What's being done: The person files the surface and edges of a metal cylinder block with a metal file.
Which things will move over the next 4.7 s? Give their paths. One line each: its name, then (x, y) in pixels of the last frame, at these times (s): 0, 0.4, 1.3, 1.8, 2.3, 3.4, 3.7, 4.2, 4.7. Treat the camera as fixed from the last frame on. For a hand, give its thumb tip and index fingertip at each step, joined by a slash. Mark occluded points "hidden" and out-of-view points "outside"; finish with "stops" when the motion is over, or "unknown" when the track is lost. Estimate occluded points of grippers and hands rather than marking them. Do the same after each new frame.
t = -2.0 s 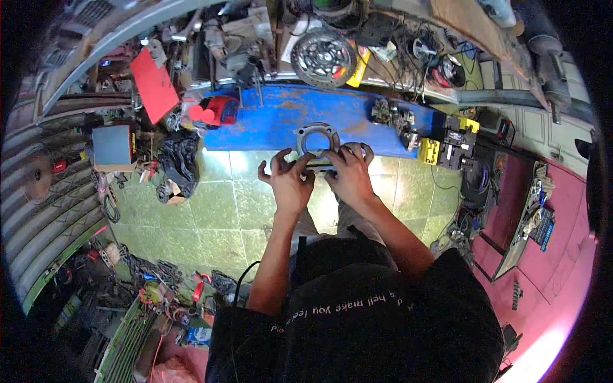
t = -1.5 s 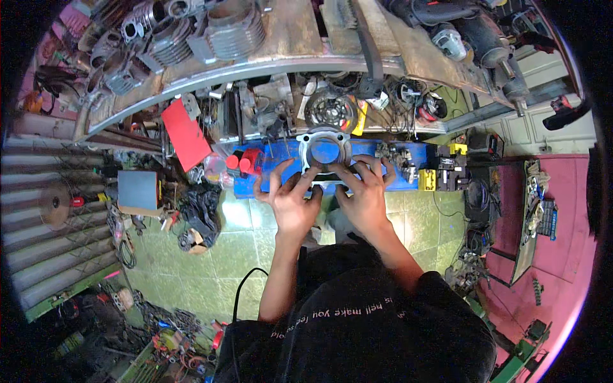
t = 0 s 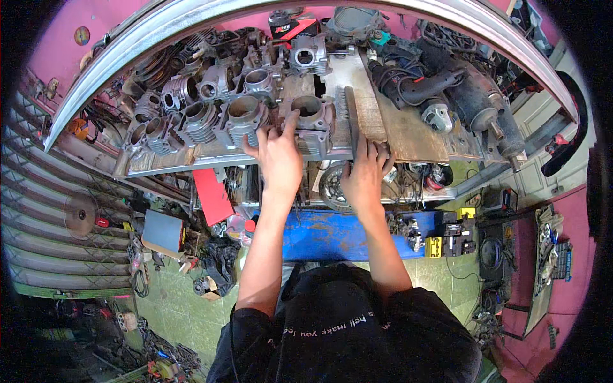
finned metal cylinder block: (308, 123) (309, 121) (315, 118) (317, 118) (317, 119) (316, 116) (313, 117) (314, 113) (317, 113)
long file-like wire brush: (351, 124) (353, 121) (337, 107) (343, 112) (344, 123) (347, 123) (342, 120) (330, 101) (338, 99)
left hand: (291, 144)/(295, 113) (291, 148)/(294, 112) (298, 146)/(306, 112) (299, 150)/(307, 111) (302, 154)/(309, 113) (311, 148)/(311, 111) stops
right hand: (346, 163)/(364, 133) (355, 150)/(368, 128) (347, 149)/(347, 116) (348, 157)/(353, 124) (353, 163)/(352, 131) (358, 173)/(350, 140) (356, 176)/(350, 145) (340, 144)/(332, 114) (347, 142)/(340, 113)

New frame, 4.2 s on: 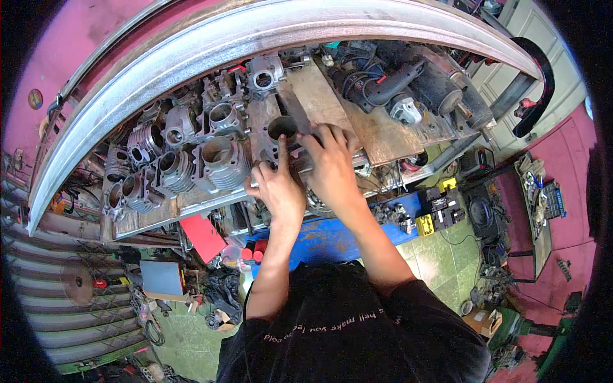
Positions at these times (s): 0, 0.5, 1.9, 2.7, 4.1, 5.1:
finned metal cylinder block: (284, 138) (288, 137) (293, 137) (298, 138) stops
long file-like wire brush: (300, 124) (307, 121) (371, 158) (314, 115) (328, 158) (315, 128)
left hand: (288, 171)/(281, 138) (290, 170)/(284, 136) (297, 139)/(286, 114) (284, 136)/(278, 122) (283, 138)/(278, 130) (282, 136)/(276, 127)
right hand: (319, 164)/(304, 138) (324, 160)/(312, 135) (388, 212)/(387, 179) (336, 155)/(320, 131) (352, 211)/(340, 183) (327, 172)/(319, 145)

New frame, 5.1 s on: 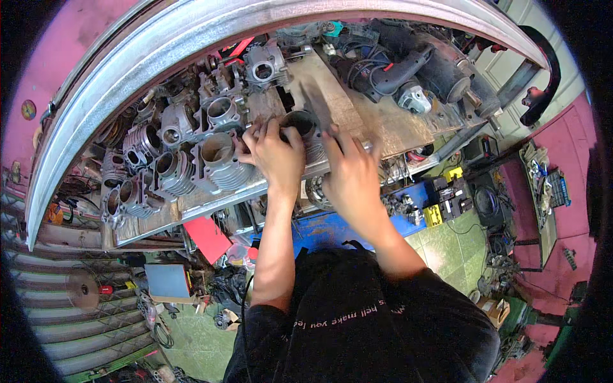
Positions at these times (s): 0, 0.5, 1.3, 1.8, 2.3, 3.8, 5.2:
finned metal cylinder block: (302, 134) (303, 133) (302, 135) (303, 135) (312, 133) (313, 134) (318, 134)
long file-like wire brush: (323, 120) (320, 105) (343, 147) (387, 151) (376, 149) (350, 141) (349, 159)
left hand: (286, 129)/(279, 120) (288, 129)/(280, 120) (285, 130)/(277, 120) (299, 146)/(293, 109) (327, 130)/(289, 120) (297, 135)/(293, 118) (308, 132)/(303, 119)
right hand: (337, 166)/(328, 138) (342, 151)/(328, 124) (367, 207)/(355, 178) (402, 209)/(395, 177) (397, 206)/(395, 165) (371, 186)/(360, 154) (363, 218)/(358, 185)

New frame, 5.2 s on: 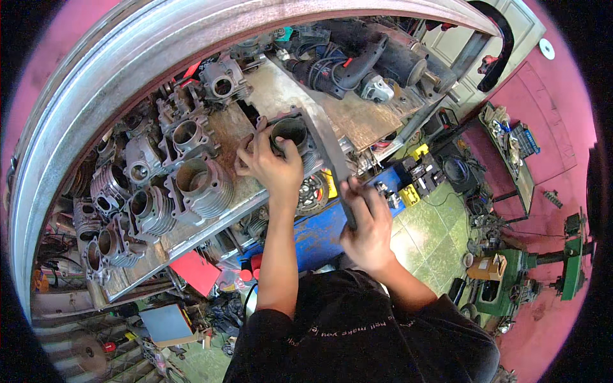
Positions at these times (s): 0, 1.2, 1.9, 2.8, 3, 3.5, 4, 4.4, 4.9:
finned metal cylinder block: (292, 140) (291, 135) (285, 132) (295, 122) (286, 125) (282, 127) (283, 127) (284, 126) (289, 129)
long file-like wire brush: (331, 158) (334, 151) (380, 166) (386, 154) (369, 150) (310, 134) (304, 142) (298, 154) (296, 144)
left hand: (282, 140)/(275, 127) (280, 136)/(270, 125) (305, 158)/(290, 111) (320, 140)/(270, 119) (312, 142)/(261, 128) (310, 143)/(259, 127) (305, 146)/(261, 126) (308, 146)/(262, 126) (311, 147)/(259, 127)
right hand: (357, 213)/(346, 182) (354, 201)/(344, 170) (405, 211)/(396, 190) (413, 211)/(406, 192) (403, 208)/(397, 183) (347, 185)/(330, 166) (345, 188)/(329, 165) (341, 203)/(322, 186) (325, 201)/(312, 178)

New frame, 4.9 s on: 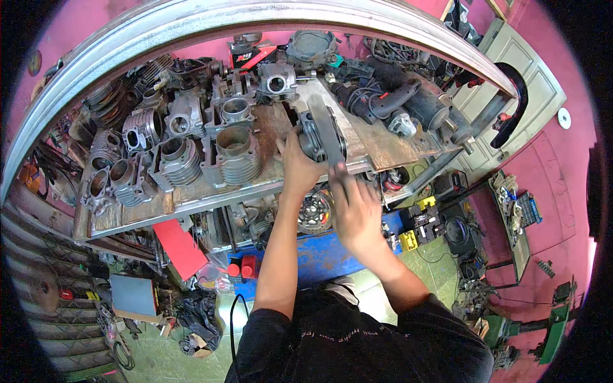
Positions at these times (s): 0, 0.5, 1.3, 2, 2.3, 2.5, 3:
finned metal cylinder block: (321, 136) (321, 134) (308, 135) (310, 135) (318, 138) stops
long file-like wire brush: (329, 142) (319, 132) (315, 117) (313, 118) (331, 148) (313, 112) (321, 115)
right hand: (339, 198)/(334, 174) (332, 187)/(327, 163) (330, 165)/(323, 134) (336, 177)/(326, 145) (345, 207)/(339, 177) (324, 170)/(316, 138) (334, 178)/(328, 146)

